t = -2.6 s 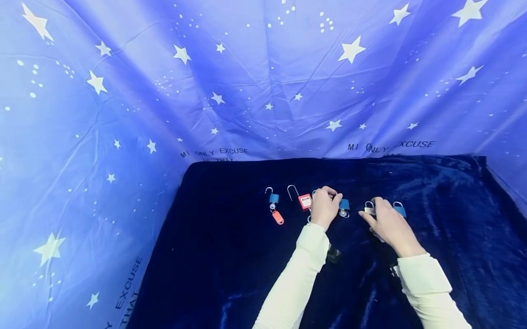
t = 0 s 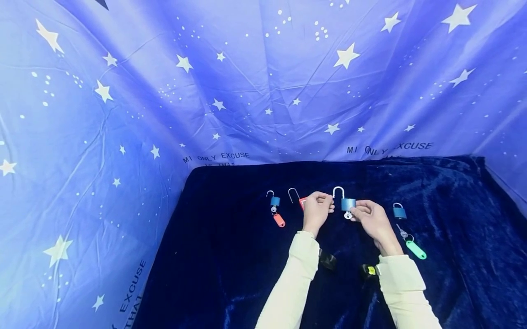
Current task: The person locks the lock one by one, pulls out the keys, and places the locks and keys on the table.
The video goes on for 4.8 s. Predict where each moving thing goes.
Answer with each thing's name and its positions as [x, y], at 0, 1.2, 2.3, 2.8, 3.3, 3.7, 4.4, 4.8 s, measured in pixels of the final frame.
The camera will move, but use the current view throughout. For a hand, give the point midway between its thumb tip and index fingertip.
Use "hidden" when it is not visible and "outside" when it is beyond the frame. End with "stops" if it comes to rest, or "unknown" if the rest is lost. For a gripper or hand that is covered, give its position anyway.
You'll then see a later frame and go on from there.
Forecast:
large blue padlock: [348, 204] [343, 205] [338, 205] [336, 205] [339, 205] [339, 205] [342, 203] [346, 203]
silver key for large blue padlock: [348, 215] [342, 216] [335, 220] [336, 219] [338, 218] [338, 219] [340, 217] [343, 217]
left hand: [340, 198] [348, 187] [348, 188] [348, 187] [349, 188] [349, 188] [353, 190] [354, 190]
right hand: [360, 207] [354, 207] [344, 215] [343, 214] [345, 213] [345, 212] [348, 210] [351, 210]

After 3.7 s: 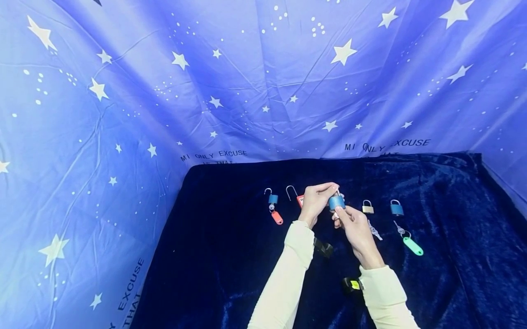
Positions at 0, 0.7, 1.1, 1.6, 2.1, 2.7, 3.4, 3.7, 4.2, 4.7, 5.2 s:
large blue padlock: [336, 203] [339, 201] [343, 200] [343, 198] [341, 198] [344, 200] [335, 186] [338, 190] [343, 197] [344, 201] [339, 199]
silver key for large blue padlock: [335, 217] [337, 215] [340, 214] [340, 212] [339, 210] [341, 213] [342, 216] [342, 218] [342, 222] stops
left hand: [346, 186] [351, 187] [352, 187] [350, 199] [349, 196] [351, 198] [341, 184] [345, 188] [350, 196] [351, 200] [345, 197]
right hand: [342, 210] [345, 208] [349, 207] [348, 208] [347, 212] [350, 214] [350, 219] [351, 222] [352, 231] stops

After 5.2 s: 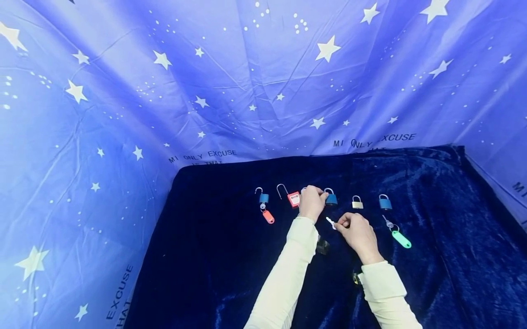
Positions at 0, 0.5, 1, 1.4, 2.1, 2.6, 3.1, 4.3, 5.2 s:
left hand: [335, 193] [320, 189] [311, 193] [312, 195] [315, 201] [316, 197] [318, 196] [308, 192] [312, 184]
right hand: [345, 226] [344, 218] [334, 207] [324, 205] [321, 208] [321, 202] [323, 196] [322, 196] [319, 199]

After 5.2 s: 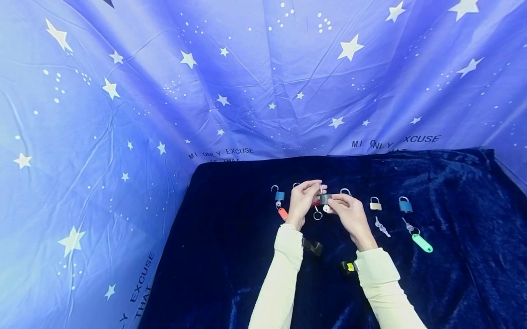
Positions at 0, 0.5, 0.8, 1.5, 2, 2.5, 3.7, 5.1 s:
left hand: [330, 183] [332, 184] [333, 183] [336, 180] [340, 183] [340, 183] [344, 186] [336, 193]

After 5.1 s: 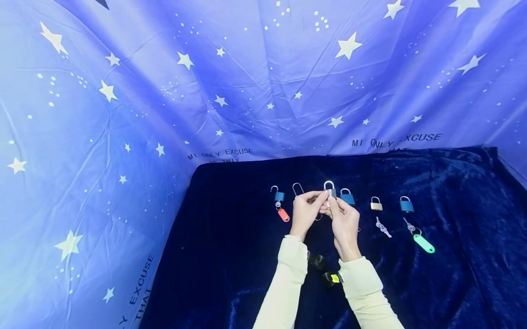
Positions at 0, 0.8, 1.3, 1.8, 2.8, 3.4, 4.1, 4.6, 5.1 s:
silver key for black padlock: hidden [328, 202] [329, 201] [332, 207] [333, 221] [333, 221] [333, 222] [333, 223] hidden
left hand: [336, 193] [337, 189] [337, 187] [335, 182] [339, 190] [340, 193] [334, 193] [311, 188] [300, 193]
right hand: [336, 197] [336, 204] [337, 204] [341, 212] [343, 226] [345, 229] [347, 228] [338, 211] [330, 198]

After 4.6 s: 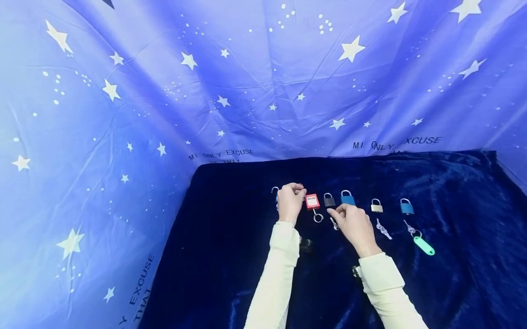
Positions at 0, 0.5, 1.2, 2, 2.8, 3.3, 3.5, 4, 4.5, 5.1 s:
left hand: [312, 189] [301, 194] [312, 200] [317, 200] [315, 199] [310, 197] [309, 195] [309, 193] [311, 189] [309, 186]
right hand: [339, 212] [331, 199] [322, 203] stops

